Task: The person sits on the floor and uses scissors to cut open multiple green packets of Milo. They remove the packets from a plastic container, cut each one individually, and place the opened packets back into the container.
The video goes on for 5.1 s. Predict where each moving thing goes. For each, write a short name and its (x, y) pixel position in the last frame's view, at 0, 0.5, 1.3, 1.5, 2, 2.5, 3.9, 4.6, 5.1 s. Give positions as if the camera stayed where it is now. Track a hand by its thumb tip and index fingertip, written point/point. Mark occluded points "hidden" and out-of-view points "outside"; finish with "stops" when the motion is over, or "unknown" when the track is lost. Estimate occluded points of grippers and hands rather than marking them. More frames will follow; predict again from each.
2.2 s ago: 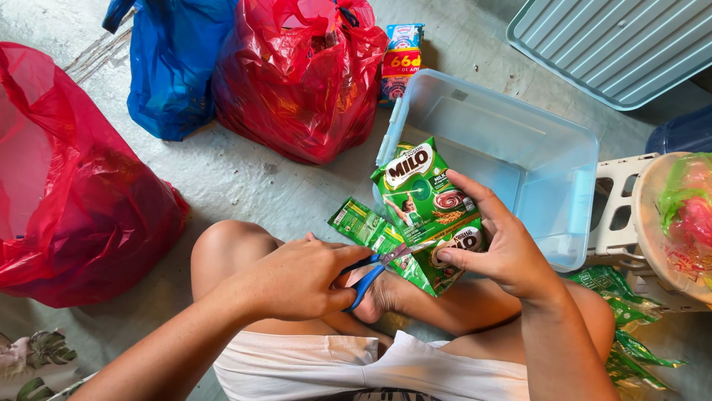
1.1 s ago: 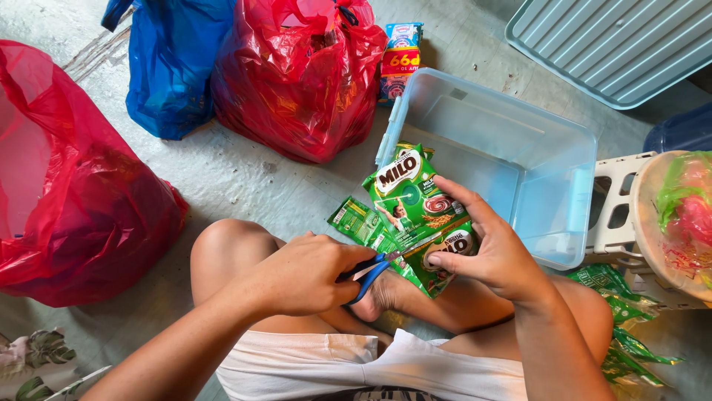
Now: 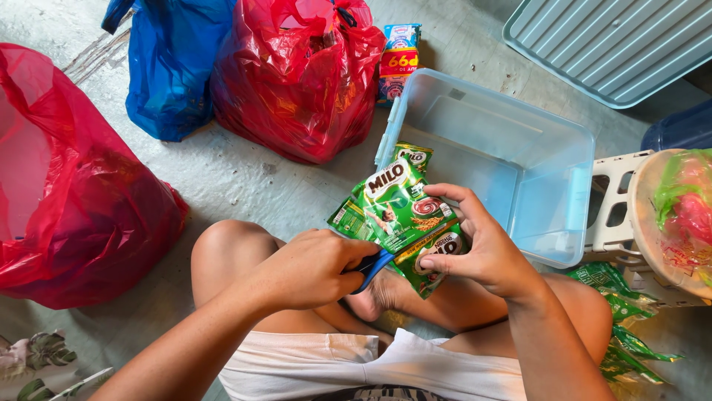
blue-handled scissors: (382, 257) (384, 259) (393, 248) (401, 228) (371, 203) (356, 199) (368, 251) (379, 257) (380, 257)
strip of green Milo packets: (428, 261) (426, 261) (427, 249) (428, 237) (404, 223) (395, 217) (454, 238) (445, 253) (445, 253)
green Milo packet: (403, 204) (400, 208) (402, 191) (425, 157) (419, 153) (404, 163) stops
green Milo packet: hidden hidden hidden hidden hidden hidden (461, 156) (425, 179) (424, 182)
left hand: (359, 279)/(379, 258) (364, 276)/(372, 262) (371, 267)/(390, 239) (400, 268)/(406, 225) (389, 231)/(382, 207) (376, 225)/(369, 203) (356, 284)/(365, 266) (354, 288)/(377, 250) (351, 284)/(377, 252)
right hand: (422, 265)/(423, 192) (423, 269)/(419, 197) (423, 265)/(425, 187) (426, 237)/(445, 163) (443, 151)/(435, 151) (404, 184)/(409, 164) (459, 232)/(483, 160) (446, 257)/(448, 175) (445, 260)/(445, 178)

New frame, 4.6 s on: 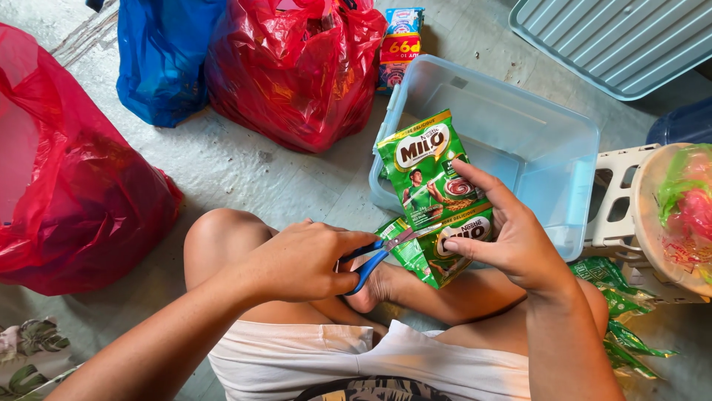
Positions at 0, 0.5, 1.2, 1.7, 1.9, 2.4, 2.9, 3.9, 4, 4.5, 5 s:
blue-handled scissors: (380, 247) (381, 247) (382, 248) (383, 246) (383, 246) (385, 248) (388, 250) (391, 258) (391, 257) (399, 248) (413, 206)
strip of green Milo packets: (447, 245) (448, 245) (445, 248) (443, 248) (443, 248) (443, 252) (443, 253) (437, 258) (437, 258) (438, 258) (428, 236)
green Milo packet: (429, 169) (428, 172) (424, 177) (424, 177) (425, 177) (419, 184) (417, 184) (408, 194) (409, 194) (412, 187) (442, 140)
left hand: (354, 278)/(378, 241) (352, 274)/(379, 243) (355, 274)/(380, 241) (353, 273)/(378, 237) (350, 272)/(378, 236) (351, 273)/(379, 244) (357, 273)/(383, 244) (369, 274)/(382, 256) (369, 271)/(385, 252) (373, 269)/(396, 245) (426, 238)/(422, 204)
right hand: (449, 249)/(453, 165) (448, 252)/(450, 168) (444, 253)/(446, 171) (443, 250)/(445, 169) (444, 251)/(447, 169) (441, 258)/(440, 176) (437, 259)/(437, 177) (437, 260)/(427, 188) (438, 260)/(428, 188) (439, 259)/(432, 183) (436, 218)/(457, 143)

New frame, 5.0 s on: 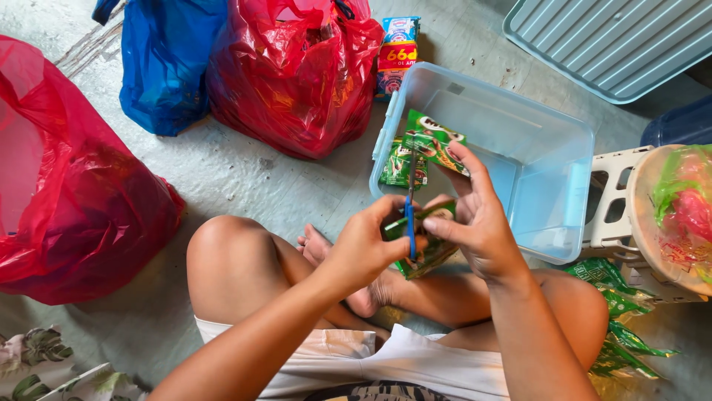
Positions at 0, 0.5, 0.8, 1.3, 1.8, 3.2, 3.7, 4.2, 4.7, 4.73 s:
blue-handled scissors: (409, 209) (367, 196) (362, 192) (351, 167) (350, 188) (378, 250) stops
strip of green Milo packets: (425, 238) (397, 230) (389, 223) (386, 210) (446, 237) (460, 243) (451, 247) (443, 252) stops
green Milo packet: (436, 144) (419, 155) (403, 160) (389, 185) stops
green Milo packet: hidden hidden hidden hidden (437, 175) (436, 188) (421, 191) (412, 197) (407, 199) (405, 200)
left hand: (423, 240)/(419, 207) (382, 223)/(378, 198) (378, 220)/(372, 195) (371, 192)/(366, 169) (365, 208)/(364, 197) (345, 275)/(371, 252) (351, 276)/(381, 248) (356, 273)/(383, 248) stops
right hand: (433, 221)/(452, 146) (426, 168)/(421, 155) (404, 180)/(410, 152) (439, 215)/(412, 190) (446, 229)/(460, 166) (451, 247)/(462, 178) (443, 252)/(454, 184) (437, 258)/(445, 191) (432, 261)/(440, 193) (432, 262)/(439, 193)

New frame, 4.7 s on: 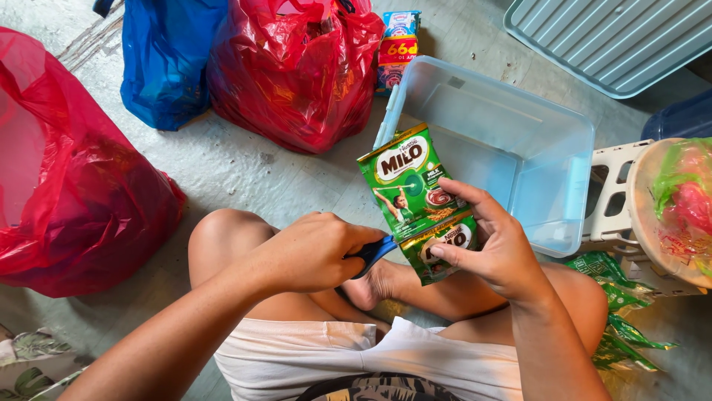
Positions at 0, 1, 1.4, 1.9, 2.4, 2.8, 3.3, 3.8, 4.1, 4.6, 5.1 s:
blue-handled scissors: (383, 245) (378, 257) (394, 241) (403, 202) (366, 192) (364, 176) (341, 145) (375, 239) (387, 250) (389, 247) (393, 245)
strip of green Milo packets: (441, 245) (432, 258) (433, 256) (432, 227) (390, 216) (397, 205) (417, 237) (462, 220) (473, 232) (478, 225) (470, 232)
green Milo packet: (409, 182) (399, 194) (409, 178) hidden (409, 142) (399, 173) stops
green Milo packet: hidden hidden hidden hidden hidden hidden (397, 172) (454, 144) (442, 162) (452, 152) (437, 166)
left hand: (358, 264)/(384, 243) (363, 266)/(358, 257) (366, 260)/(388, 237) (415, 232)/(411, 205) (373, 216)/(370, 194) (379, 197)/(379, 183) (363, 164)/(364, 155) (364, 270)/(359, 253) (360, 285)/(377, 246) (359, 278)/(380, 245) (363, 276)/(385, 240)
right hand: (434, 253)/(441, 185) (430, 266)/(429, 194) (429, 264)/(437, 184) (430, 217)/(463, 148) (411, 172)/(416, 152) (427, 164)/(428, 160) (425, 238)/(434, 169) (467, 212)/(482, 149) (473, 226)/(477, 162) (472, 221)/(484, 159) (465, 234)/(469, 172)

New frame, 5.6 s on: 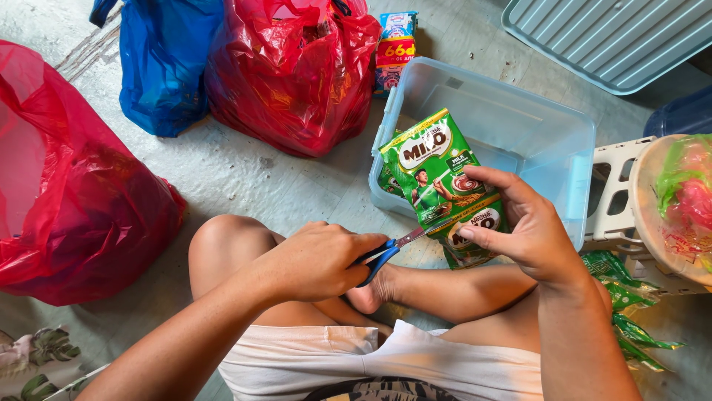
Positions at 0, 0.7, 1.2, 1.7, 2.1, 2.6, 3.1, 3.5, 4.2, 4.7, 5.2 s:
blue-handled scissors: (393, 245) (394, 245) (395, 245) (394, 248) (392, 250) (396, 254) (393, 254) (397, 242) (382, 206) (359, 196) (345, 169)
strip of green Milo packets: (472, 232) (469, 237) (460, 242) (456, 245) (449, 250) (444, 258) (441, 261) (444, 253) (402, 225) (383, 220) (392, 196)
green Milo packet: (435, 168) (434, 172) (424, 179) (422, 182) (415, 186) (407, 192) (406, 192) (409, 169) (443, 147) (406, 156) (406, 142)
left hand: (364, 272)/(385, 244) (364, 271)/(385, 244) (368, 270)/(392, 244) (369, 270)/(393, 246) (372, 269)/(383, 255) (376, 272)/(369, 261) (373, 269)/(366, 260) (376, 262)/(398, 238) (391, 229)/(387, 202) (372, 221)/(368, 198) (368, 189)/(366, 173)
right hand: (464, 234)/(466, 173) (460, 235)/(460, 174) (450, 241)/(450, 179) (446, 244)/(445, 184) (441, 250)/(438, 188) (436, 258)/(432, 195) (438, 262)/(431, 197) (435, 264)/(435, 183) (439, 172)/(443, 148) (407, 184)/(405, 158) (414, 225)/(424, 168)

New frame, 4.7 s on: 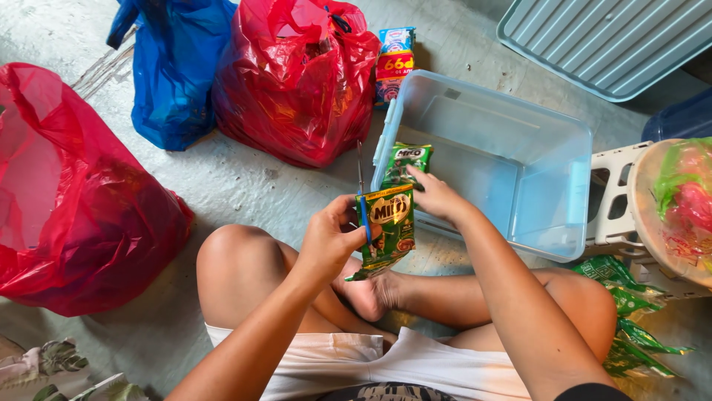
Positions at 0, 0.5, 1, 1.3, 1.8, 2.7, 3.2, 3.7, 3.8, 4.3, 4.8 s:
blue-handled scissors: (363, 204) (348, 178) (375, 245) (392, 258) (392, 261) (391, 261) (399, 259) stops
strip of green Milo packets: (386, 227) (394, 204) (455, 206) (453, 209) (451, 225) (452, 226) (439, 229) (430, 233) (430, 233) (422, 236) (422, 237)
left hand: (376, 229)/(372, 206) (371, 197)/(368, 181) (371, 274)/(379, 253) (368, 293)/(385, 256) (366, 294)/(382, 261) (360, 283)/(382, 264) (367, 285)/(391, 259) (372, 284)/(395, 262) (373, 284)/(395, 262) (373, 282)/(392, 260) (373, 277)/(391, 255)
right hand: (410, 191)/(409, 166) (416, 233)/(426, 176) (461, 228)/(466, 176) (463, 232)/(466, 179) (461, 250)/(456, 196) (460, 247)/(456, 193) (449, 254)/(445, 198) (441, 258)/(435, 200) (441, 259)/(435, 203) (435, 265)/(427, 208) (432, 269)/(424, 205)

